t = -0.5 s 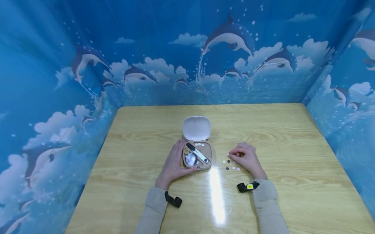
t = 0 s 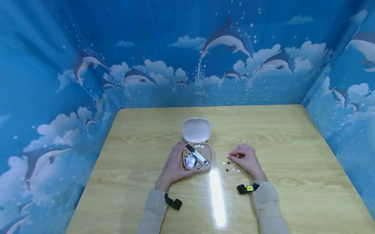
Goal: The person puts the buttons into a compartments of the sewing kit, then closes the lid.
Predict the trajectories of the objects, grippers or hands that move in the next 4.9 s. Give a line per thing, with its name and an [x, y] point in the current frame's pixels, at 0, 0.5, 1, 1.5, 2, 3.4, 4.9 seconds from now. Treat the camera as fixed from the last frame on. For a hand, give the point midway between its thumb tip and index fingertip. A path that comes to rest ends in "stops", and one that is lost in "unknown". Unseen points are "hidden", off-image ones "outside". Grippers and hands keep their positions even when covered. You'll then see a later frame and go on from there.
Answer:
small white button: [228, 157] [228, 155] [227, 151] [220, 147] [210, 144] [206, 147] [205, 146]
right hand: [229, 158] [229, 156] [228, 152] [221, 147] [212, 145] [205, 148] [203, 146]

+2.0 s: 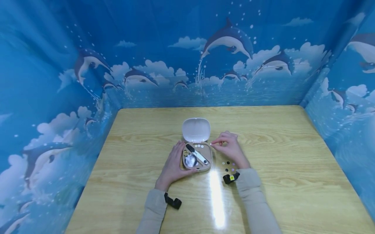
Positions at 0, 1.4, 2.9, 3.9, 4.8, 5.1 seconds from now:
right hand: [212, 145] [205, 148] [202, 146] [224, 143] [240, 153] [240, 156]

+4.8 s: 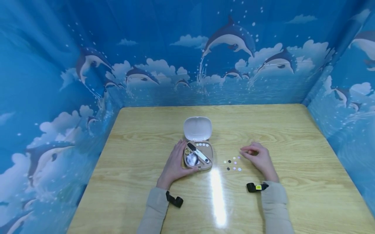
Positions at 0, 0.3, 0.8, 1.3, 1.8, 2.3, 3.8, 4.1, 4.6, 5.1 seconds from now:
small white button: [239, 157] [239, 157] [239, 157] [238, 157] [239, 157] [238, 156] [234, 146] [226, 142] [214, 142] [204, 144]
right hand: [241, 152] [242, 155] [240, 156] [240, 157] [240, 157] [239, 156] [234, 147] [227, 143] [215, 142] [204, 145]

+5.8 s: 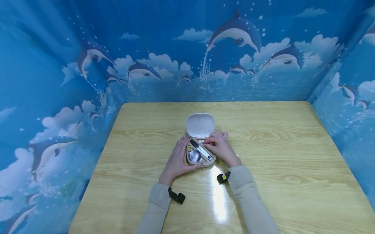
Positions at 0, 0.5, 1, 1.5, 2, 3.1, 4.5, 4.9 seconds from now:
right hand: [202, 145] [202, 144] [206, 141] [218, 138] [231, 141] [238, 154] stops

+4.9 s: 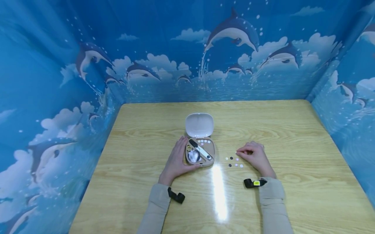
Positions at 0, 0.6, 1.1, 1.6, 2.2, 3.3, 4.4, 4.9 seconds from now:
small white button: [236, 153] [235, 151] [233, 148] [229, 144] [219, 139] [206, 143] stops
right hand: [237, 153] [236, 151] [235, 148] [230, 144] [221, 140] [204, 144] [206, 143] [213, 141]

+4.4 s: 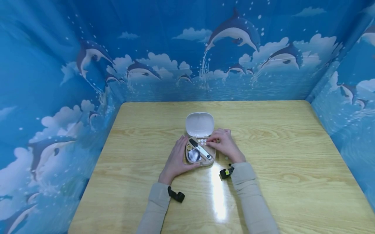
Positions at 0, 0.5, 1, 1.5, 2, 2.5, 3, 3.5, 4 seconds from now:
right hand: [206, 143] [213, 140] [226, 144] [227, 153] [226, 158] [226, 159] [226, 158] [227, 158] [228, 155]

